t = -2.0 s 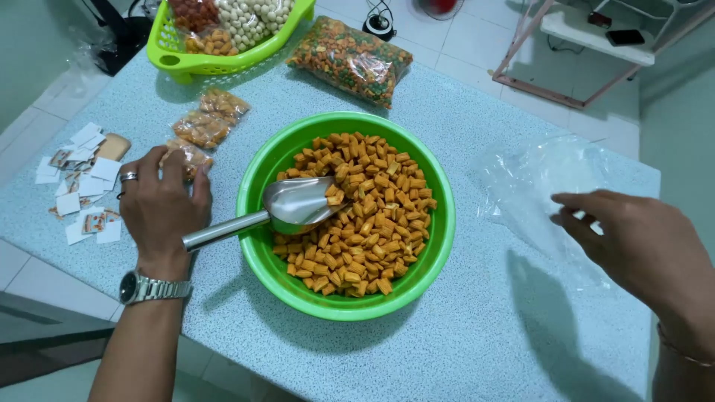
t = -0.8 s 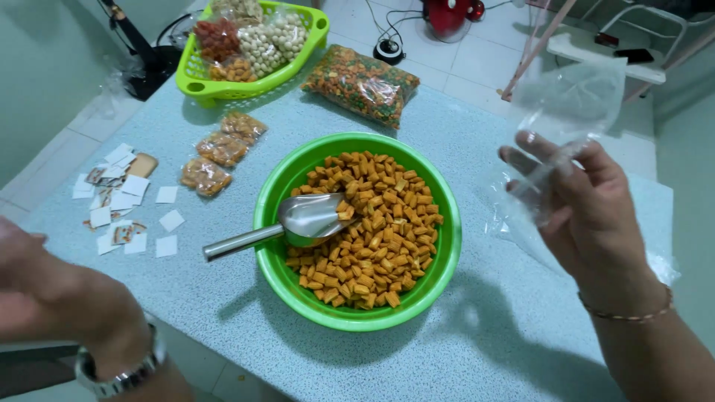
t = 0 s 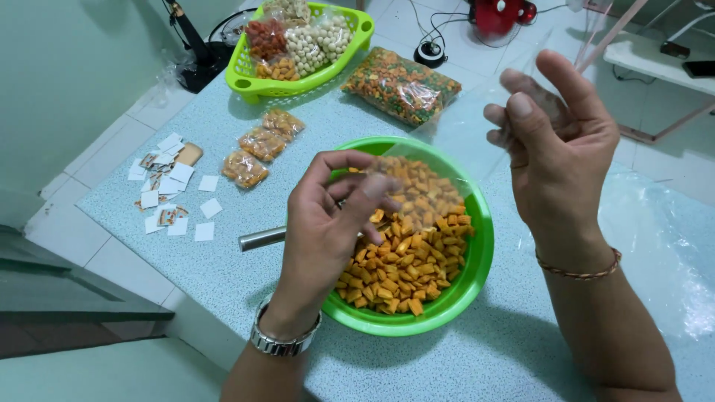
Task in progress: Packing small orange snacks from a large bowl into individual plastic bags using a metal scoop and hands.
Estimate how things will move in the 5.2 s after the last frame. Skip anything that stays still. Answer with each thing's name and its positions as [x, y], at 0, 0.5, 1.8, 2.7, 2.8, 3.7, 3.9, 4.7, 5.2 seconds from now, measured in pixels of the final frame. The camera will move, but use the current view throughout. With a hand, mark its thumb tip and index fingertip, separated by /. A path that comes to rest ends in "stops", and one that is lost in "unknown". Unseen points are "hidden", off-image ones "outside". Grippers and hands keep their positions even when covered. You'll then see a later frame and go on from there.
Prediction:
small clear plastic bag: [452, 151] [407, 176] [444, 295] [417, 352] [427, 356] [460, 316] [434, 268] [412, 221] [413, 261]
left hand: [382, 181]/[374, 166] [406, 222]/[374, 189] [404, 272]/[409, 265] [398, 307]/[399, 314] [400, 321]/[402, 330] [407, 371]/[460, 351] [397, 348]/[455, 277] [365, 236]/[417, 202] [375, 300]/[422, 298]
right hand: [514, 105]/[543, 57] [462, 203]/[579, 48] [460, 245]/[383, 224] [447, 322]/[429, 321] [449, 313]/[431, 314] [422, 261]/[408, 263] [452, 262]/[379, 208] [455, 246]/[413, 186] [500, 293]/[421, 174]

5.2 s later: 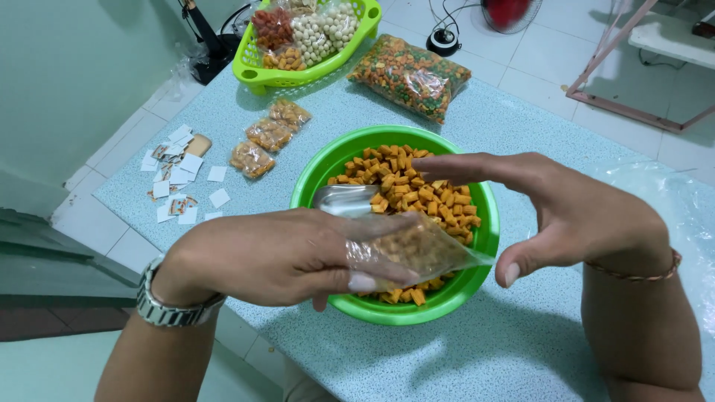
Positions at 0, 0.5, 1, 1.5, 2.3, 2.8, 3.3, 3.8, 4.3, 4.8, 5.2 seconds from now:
small clear plastic bag: [411, 250] [414, 252] [470, 147] [472, 138] [484, 129] [478, 128] [477, 126] [431, 170] [425, 192] [413, 200] [413, 198]
metal scoop: [328, 204] [328, 204] [328, 204] [338, 210] [345, 184] [350, 191] [347, 189] [285, 208] [266, 194] [297, 194] [329, 176]
left hand: [371, 288]/[421, 288] [393, 289]/[436, 280] [332, 225]/[336, 168] [342, 249]/[326, 183] [332, 190]/[357, 155] [351, 216]/[371, 171] [358, 225]/[365, 185] [290, 250]/[320, 180] [269, 238]/[296, 143] [300, 241]/[322, 153] [324, 219]/[316, 150]
right hand: [500, 285]/[423, 162] [429, 299]/[378, 194] [470, 220]/[443, 119] [476, 137]/[449, 69] [497, 119]/[466, 66] [491, 122]/[461, 67] [488, 126]/[460, 69] [447, 193]/[429, 103] [445, 224]/[396, 150] [412, 237]/[378, 159] [404, 233]/[379, 147]

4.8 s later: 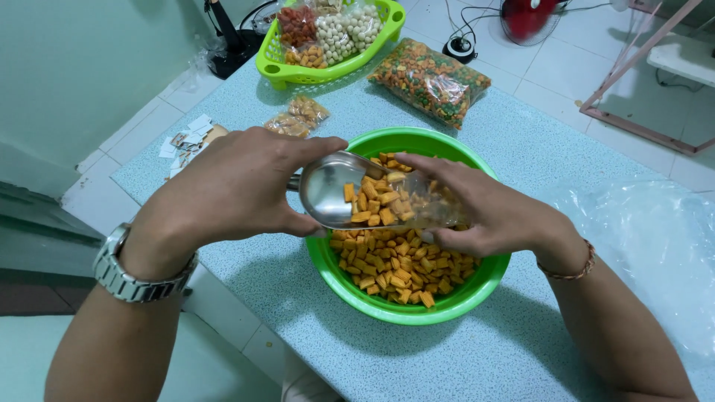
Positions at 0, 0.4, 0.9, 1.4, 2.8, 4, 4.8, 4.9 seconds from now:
small clear plastic bag: [430, 201] [430, 200] [448, 193] [448, 191] [418, 155] [420, 159] [402, 158] [412, 159]
metal scoop: [318, 188] [352, 171] [320, 151] [367, 189] [347, 204] stops
left hand: [317, 234]/[343, 150] [343, 214]/[340, 146] [316, 201]/[299, 125] [370, 230]/[355, 170] [406, 188]/[399, 153] [398, 185]/[403, 166] [408, 201]/[400, 168] [403, 198]/[403, 173]
right hand: [426, 237]/[397, 160] [419, 233]/[399, 148] [432, 206]/[420, 132] [446, 175]/[468, 111] [416, 201]/[411, 172] [416, 189]/[410, 161] [415, 194]/[406, 170] [418, 184]/[407, 167]

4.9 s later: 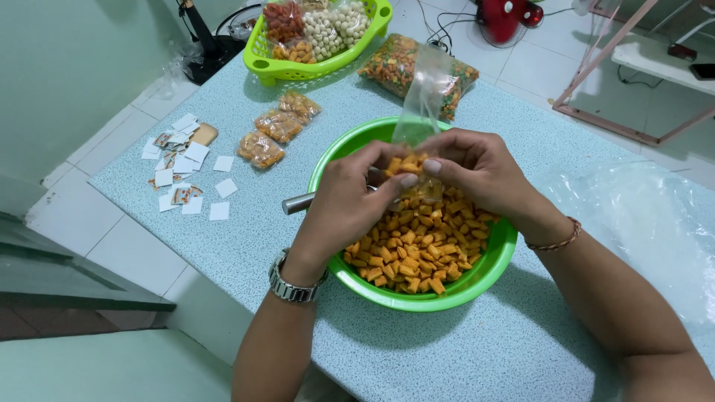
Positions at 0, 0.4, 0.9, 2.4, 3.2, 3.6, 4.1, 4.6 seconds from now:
small clear plastic bag: [418, 140] [423, 144] [425, 167] [443, 188] [447, 193] [444, 184] [438, 169] [419, 127]
left hand: [412, 178]/[409, 154] [397, 159]/[408, 158] [410, 172]/[406, 174] [429, 216]/[428, 216] [426, 227]/[428, 215] [429, 237]/[430, 216] [425, 225]/[428, 197] [413, 194]/[413, 152]
right hand: [424, 166]/[411, 150] [429, 158]/[422, 153] [437, 147]/[435, 142] [486, 167]/[466, 168] [517, 167]/[494, 142] [493, 135]/[484, 94] [469, 133]/[473, 82] [405, 218]/[392, 153]

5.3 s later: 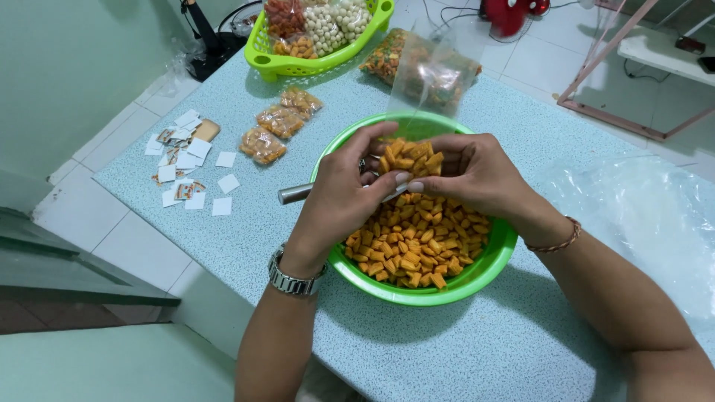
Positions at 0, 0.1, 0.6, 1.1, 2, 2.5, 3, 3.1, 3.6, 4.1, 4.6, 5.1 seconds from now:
small clear plastic bag: [422, 117] [424, 117] [419, 118] [416, 119] [413, 128] [418, 136] [413, 138] [415, 145] [412, 166] [423, 185] [409, 179] [406, 171]
left hand: [408, 173]/[397, 120] [408, 173]/[399, 121] [402, 175]/[402, 127] [401, 168]/[399, 139] [404, 165]/[405, 144] [402, 158]/[414, 135] [408, 162]/[415, 131] [396, 156]/[413, 136] [383, 152]/[403, 135] [379, 172]/[410, 158] [410, 181]/[412, 158] [398, 185]/[411, 125]
right hand: [408, 191]/[403, 150] [407, 189]/[405, 151] [410, 180]/[405, 152] [408, 173]/[406, 160] [419, 166]/[413, 136] [426, 161]/[418, 132] [424, 165]/[418, 129] [429, 155]/[419, 135] [416, 190]/[407, 144] [433, 163]/[423, 151] [418, 171]/[413, 138] [423, 181]/[413, 132]

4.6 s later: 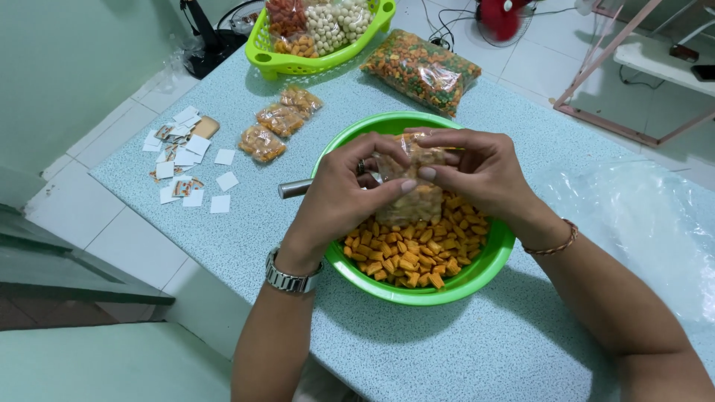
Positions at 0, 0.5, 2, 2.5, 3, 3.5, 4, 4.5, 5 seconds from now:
small clear plastic bag: [409, 179] [406, 170] [414, 156] [415, 159] [416, 160] [411, 162] [410, 153] [414, 158] [410, 153]
left hand: [410, 181]/[412, 158] [397, 184]/[412, 125] [408, 160]/[398, 142] [413, 174]/[404, 142] [419, 178]/[403, 147] [410, 174]/[400, 140] [405, 168]/[399, 130] [409, 164]/[417, 145] [397, 162]/[385, 99]
right hand: [418, 171]/[413, 138] [422, 181]/[413, 132] [418, 173]/[414, 125] [416, 181]/[413, 140] [418, 176]/[414, 153] [422, 168]/[411, 145] [416, 183]/[412, 143] [431, 168]/[430, 109] [429, 165]/[428, 121]

